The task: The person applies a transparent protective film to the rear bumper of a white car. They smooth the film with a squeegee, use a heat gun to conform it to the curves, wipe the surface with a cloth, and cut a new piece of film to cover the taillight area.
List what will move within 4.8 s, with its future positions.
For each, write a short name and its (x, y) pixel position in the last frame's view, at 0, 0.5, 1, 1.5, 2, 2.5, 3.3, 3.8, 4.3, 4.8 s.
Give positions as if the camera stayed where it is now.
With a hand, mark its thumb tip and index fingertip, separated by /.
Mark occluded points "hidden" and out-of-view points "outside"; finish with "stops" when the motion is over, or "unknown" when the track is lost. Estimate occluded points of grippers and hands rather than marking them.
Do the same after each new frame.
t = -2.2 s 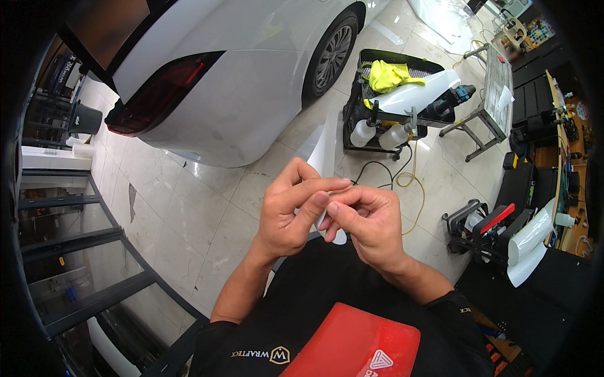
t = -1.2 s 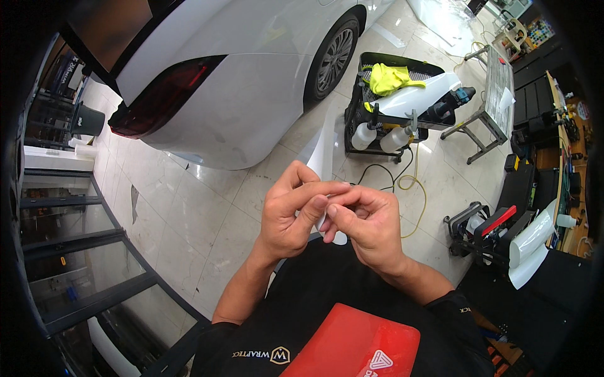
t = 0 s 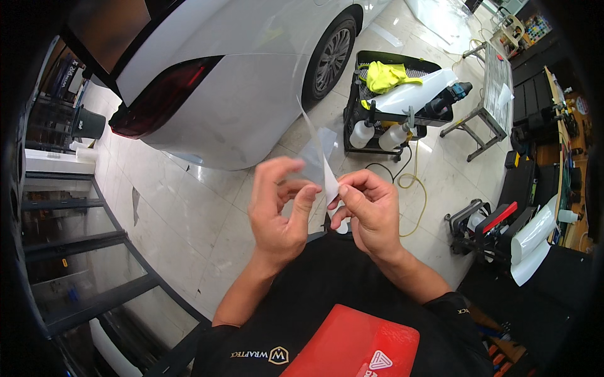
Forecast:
transparent protective film piece: (319, 156) (358, 157) (357, 148) (286, 172) (280, 181) (256, 199) (188, 198) (125, 242) (119, 286) (100, 292)
white backing liner sheet: (321, 160) (357, 157) (355, 149) (328, 171) (353, 185) (378, 204) (412, 191) stops
white spray bottle with gray trigger: (394, 137) (394, 137) (394, 137) (394, 137) (394, 137) (394, 137) (396, 134) (328, 232) (299, 328) (303, 310)
left hand: (315, 184)/(314, 166) (328, 200)/(333, 188) (306, 180)/(312, 179) (230, 186)/(240, 188) (209, 175)/(224, 174) (157, 200)/(162, 178) (121, 261)/(120, 237) (106, 278)/(112, 278) (90, 306)/(96, 307) (70, 319)/(73, 318)
right hand: (341, 187)/(334, 188) (338, 193)/(333, 192) (338, 184)/(335, 185) (359, 167)/(359, 170) (386, 183)/(388, 188) (428, 189)/(429, 192) (402, 123)/(408, 121) (374, 202)/(355, 162) (379, 285)/(364, 267) (347, 273)/(316, 263)

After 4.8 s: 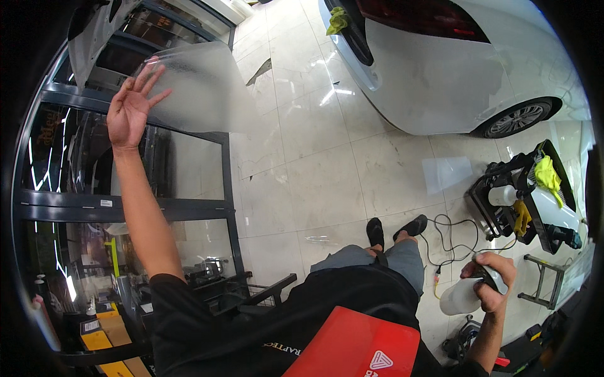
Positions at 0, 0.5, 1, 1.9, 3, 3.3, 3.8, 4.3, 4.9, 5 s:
transparent protective film piece: (198, 90) (190, 97) (186, 115) (249, 148) (309, 132) (369, 105) (398, 81) (345, 91) (382, 90) (382, 84)
white spray bottle with gray trigger: (467, 293) (451, 285) (477, 298) (421, 229) (515, 246) (522, 226) (513, 217) stops
left hand: (127, 86)/(132, 86) (120, 90)/(125, 90) (128, 100)/(132, 107) (178, 155)/(191, 129) (221, 110)/(241, 86) (263, 81)/(287, 69) (308, 46)/(333, 36) (259, 53)/(267, 52) (294, 57)/(299, 59) (297, 48)/(301, 50)
right hand: (478, 288)/(474, 261) (471, 282)/(472, 250) (502, 300)/(501, 268) (432, 204)/(441, 159) (543, 235)/(552, 231) (538, 215)/(544, 220) (476, 179)/(485, 167) (409, 139)/(415, 136) (474, 115)/(473, 110) (478, 109)/(479, 107)

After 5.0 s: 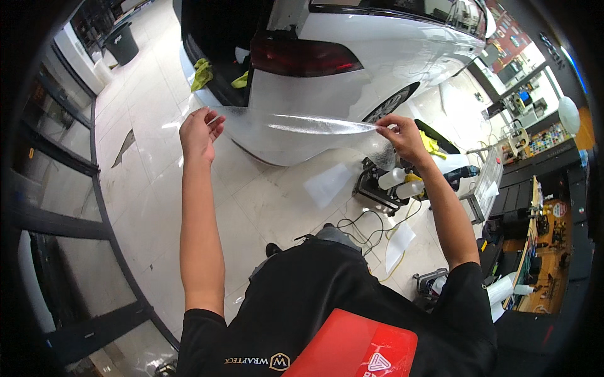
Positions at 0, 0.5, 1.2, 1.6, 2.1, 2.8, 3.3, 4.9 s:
transparent protective film piece: (297, 132) (300, 104) (316, 88) (313, 78) (308, 62) (303, 63) (299, 56) (292, 65)
left hand: (205, 110)/(208, 111) (212, 79)/(216, 78) (225, 68)/(222, 69) (236, 51)/(232, 52) (240, 36)/(237, 37) (239, 38)/(238, 38) (239, 32)/(237, 33) (254, 62)/(248, 56)
right hand: (377, 129)/(376, 127) (384, 101)/(383, 100) (377, 87)/(376, 86) (379, 79)/(378, 78) (376, 78)/(374, 78) (373, 77)/(373, 77) (361, 59)/(363, 58) (358, 71)/(368, 69)

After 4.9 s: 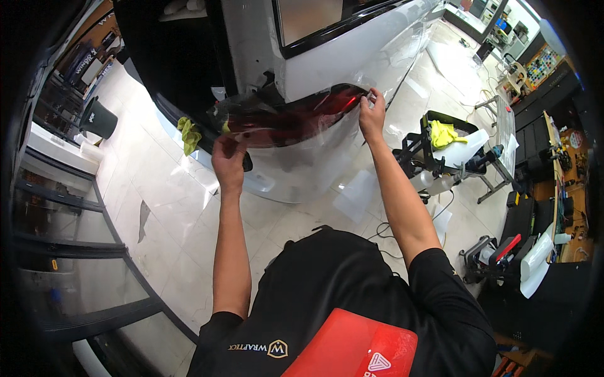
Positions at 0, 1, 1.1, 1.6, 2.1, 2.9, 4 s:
left hand: (244, 140)/(232, 131) (235, 129)/(231, 127) (235, 129)/(232, 126) (235, 130)/(236, 125) (234, 131)/(236, 127) (234, 131)/(236, 128) (234, 137)/(234, 134)

